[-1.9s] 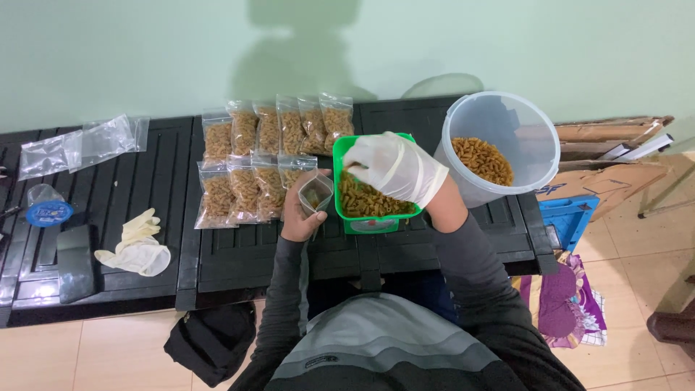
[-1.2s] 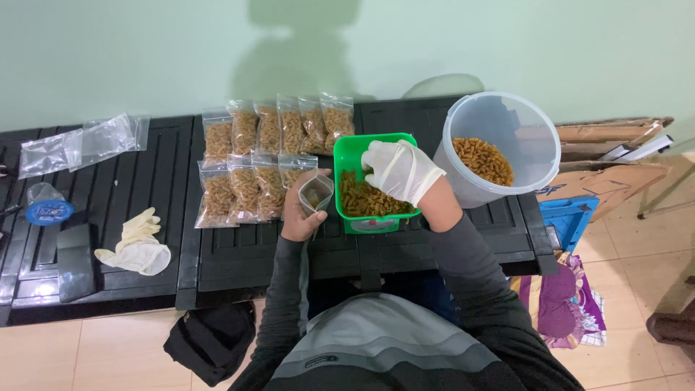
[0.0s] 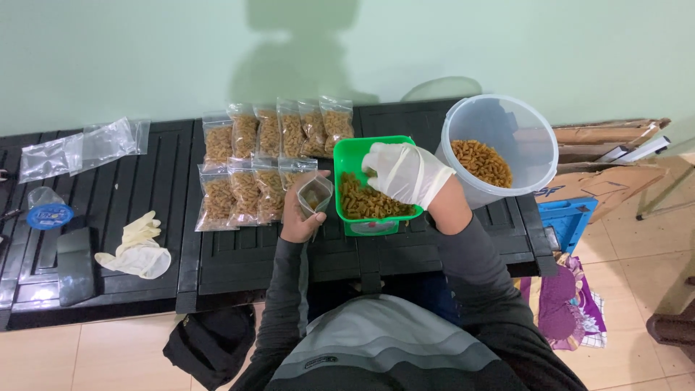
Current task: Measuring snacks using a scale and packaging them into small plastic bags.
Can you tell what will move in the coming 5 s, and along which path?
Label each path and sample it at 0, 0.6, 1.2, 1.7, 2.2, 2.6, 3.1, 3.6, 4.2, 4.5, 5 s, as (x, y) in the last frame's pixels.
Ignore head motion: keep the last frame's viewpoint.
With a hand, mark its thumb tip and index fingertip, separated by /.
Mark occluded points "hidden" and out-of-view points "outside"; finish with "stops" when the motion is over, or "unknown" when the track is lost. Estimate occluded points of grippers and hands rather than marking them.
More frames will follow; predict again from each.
right hand: (357, 175)/(361, 172) (364, 191)/(371, 181) (369, 167)/(368, 157) (339, 174)/(339, 158) (355, 169)/(358, 162) (365, 186)/(361, 177) (330, 175)/(334, 175) (369, 179)/(376, 173) (371, 180)/(374, 176) (364, 168)/(369, 166) (364, 174)/(367, 170)

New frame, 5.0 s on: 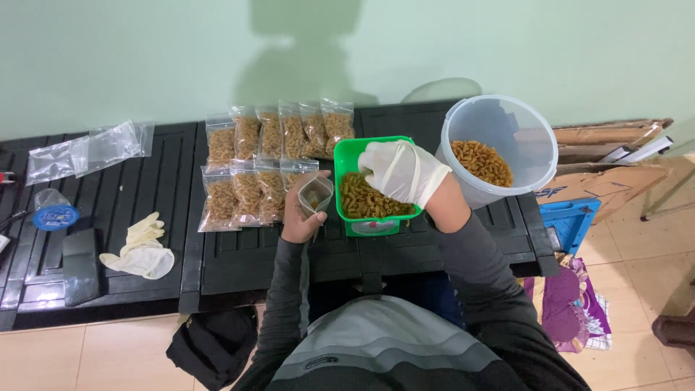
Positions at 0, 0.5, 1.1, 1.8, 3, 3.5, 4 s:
right hand: (364, 175)/(367, 170) (373, 184)/(379, 181) (320, 189)/(326, 183) (367, 180)/(367, 170) (370, 185)/(369, 172) (371, 177)/(373, 166) (353, 169)/(354, 168)

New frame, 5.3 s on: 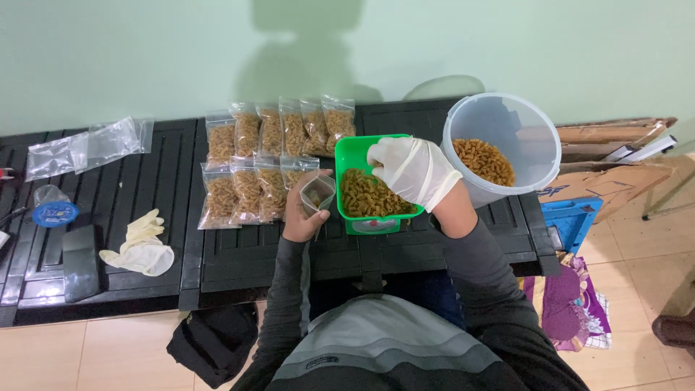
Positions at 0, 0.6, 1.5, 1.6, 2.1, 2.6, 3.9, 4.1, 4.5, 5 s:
right hand: (371, 171)/(373, 157) (333, 168)/(336, 166) (335, 178)/(339, 176) (323, 183)/(324, 181) (366, 189)/(359, 175) (371, 169)/(372, 162) (374, 183)/(372, 179) (373, 176)/(371, 173) (322, 178)/(322, 175) (376, 191)/(379, 177)

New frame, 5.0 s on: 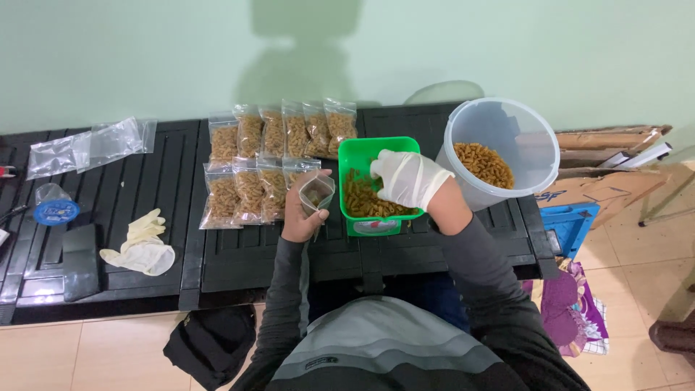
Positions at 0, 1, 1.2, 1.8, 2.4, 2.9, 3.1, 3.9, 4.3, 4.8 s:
small clear zip bag with snacks: (315, 194) (317, 197) (316, 196) (316, 195) (314, 194) (311, 197) (308, 194) (309, 196) (315, 223) (329, 231)
left hand: (327, 215)/(324, 172) (329, 210)/(325, 170) (328, 213)/(324, 172) (328, 216)/(326, 173) (326, 217)/(323, 170) (320, 214)/(315, 168) (310, 204)/(307, 168) (320, 206)/(303, 162) (307, 214)/(313, 189) (329, 206)/(332, 201)
right hand: (377, 193)/(379, 179) (322, 182)/(317, 183) (329, 174)/(326, 175) (372, 188)/(375, 181) (342, 173)/(345, 172) (343, 165)/(341, 166) (372, 155)/(372, 152) (384, 161)/(384, 159) (345, 201)/(353, 180) (345, 207)/(348, 199)

